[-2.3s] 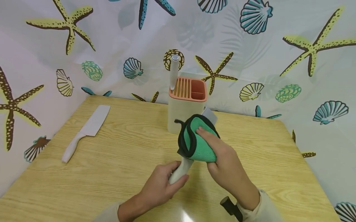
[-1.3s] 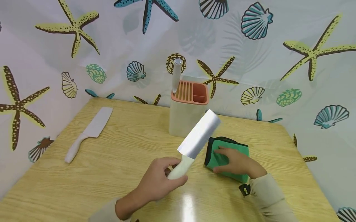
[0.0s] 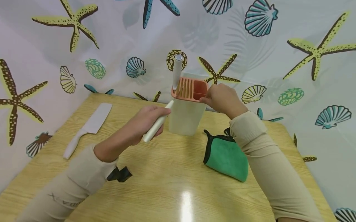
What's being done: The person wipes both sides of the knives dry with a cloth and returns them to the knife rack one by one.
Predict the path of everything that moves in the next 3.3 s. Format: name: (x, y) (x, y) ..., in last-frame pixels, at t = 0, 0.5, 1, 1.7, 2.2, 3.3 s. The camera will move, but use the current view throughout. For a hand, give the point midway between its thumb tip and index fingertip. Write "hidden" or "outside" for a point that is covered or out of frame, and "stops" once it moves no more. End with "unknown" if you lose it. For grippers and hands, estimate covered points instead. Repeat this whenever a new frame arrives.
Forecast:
small steel knife with cream handle: (168, 107) (172, 101) (178, 83) (183, 74) (184, 74) (184, 79)
left hand: (171, 115) (180, 92) (190, 81) (188, 72) (192, 72) (155, 81)

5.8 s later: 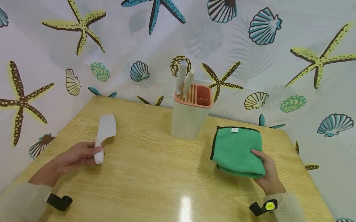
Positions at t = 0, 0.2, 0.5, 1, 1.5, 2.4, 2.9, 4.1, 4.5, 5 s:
large white cleaver: (105, 134) (115, 131) (140, 143) (162, 143) (183, 134) (177, 163) (180, 136) (188, 163) (186, 156) (186, 132)
green cloth with black trim: hidden (225, 158) (218, 153) (179, 157) (180, 160) (222, 137) (177, 166) (225, 133) (240, 133) (179, 167)
left hand: (107, 147) (118, 152) (137, 166) (166, 178) (173, 189) (166, 194) (172, 179) (171, 195) (174, 192) (176, 184)

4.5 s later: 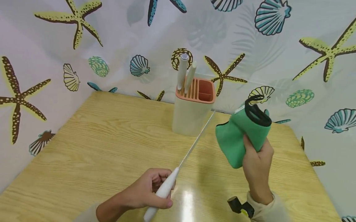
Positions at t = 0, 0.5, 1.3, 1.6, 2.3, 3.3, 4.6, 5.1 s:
large white cleaver: (187, 155) (187, 129) (198, 168) (207, 170) (191, 158) (205, 122) hidden (208, 128)
green cloth with black trim: (244, 131) (180, 167) (237, 131) (250, 133) hidden (192, 153) (183, 169) (196, 155)
left hand: (174, 191) (177, 183) (173, 205) (180, 204) (183, 187) (185, 175) unknown
right hand: (242, 130) (186, 172) (238, 127) (257, 125) unknown

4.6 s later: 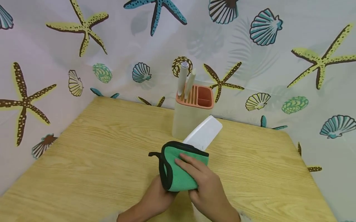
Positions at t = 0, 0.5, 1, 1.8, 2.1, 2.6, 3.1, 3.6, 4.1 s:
large white cleaver: hidden (207, 131) (209, 132) (195, 169) (198, 166) (200, 174) (194, 149) (186, 123) (185, 115)
green cloth with black trim: (183, 166) (196, 153) (196, 155) (205, 146) (208, 142) (224, 140) (234, 162) (232, 165) (232, 165)
right hand: (188, 166) (201, 155) (196, 154) (202, 146) (203, 144) (231, 138) (220, 157) (209, 108) (205, 108)

